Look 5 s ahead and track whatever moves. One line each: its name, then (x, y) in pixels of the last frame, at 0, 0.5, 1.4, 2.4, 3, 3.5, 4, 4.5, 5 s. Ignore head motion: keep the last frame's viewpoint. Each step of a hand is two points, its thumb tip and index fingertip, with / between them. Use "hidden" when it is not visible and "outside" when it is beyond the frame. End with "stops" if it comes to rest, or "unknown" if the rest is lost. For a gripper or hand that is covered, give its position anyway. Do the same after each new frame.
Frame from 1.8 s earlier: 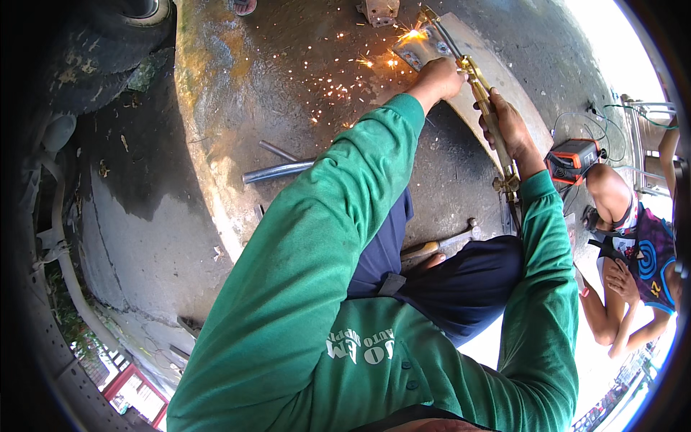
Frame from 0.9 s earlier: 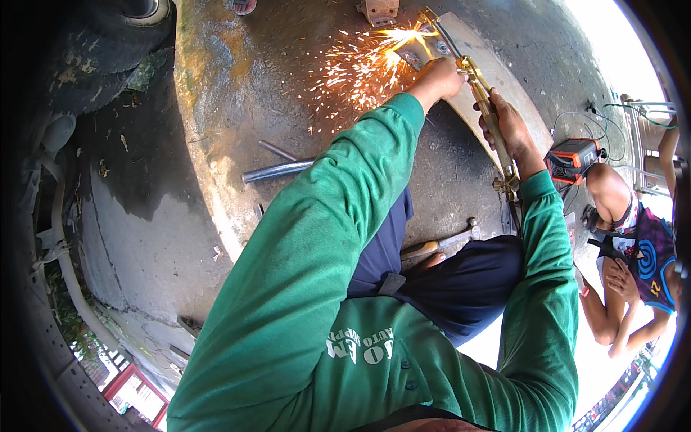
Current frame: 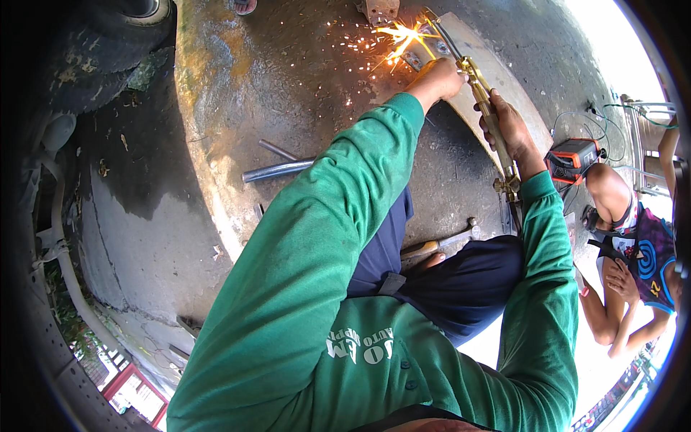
left hand: (469, 81)/(455, 77) (469, 82)/(454, 78) (468, 81)/(451, 82) (467, 84)/(450, 83) (467, 81)/(447, 87) stops

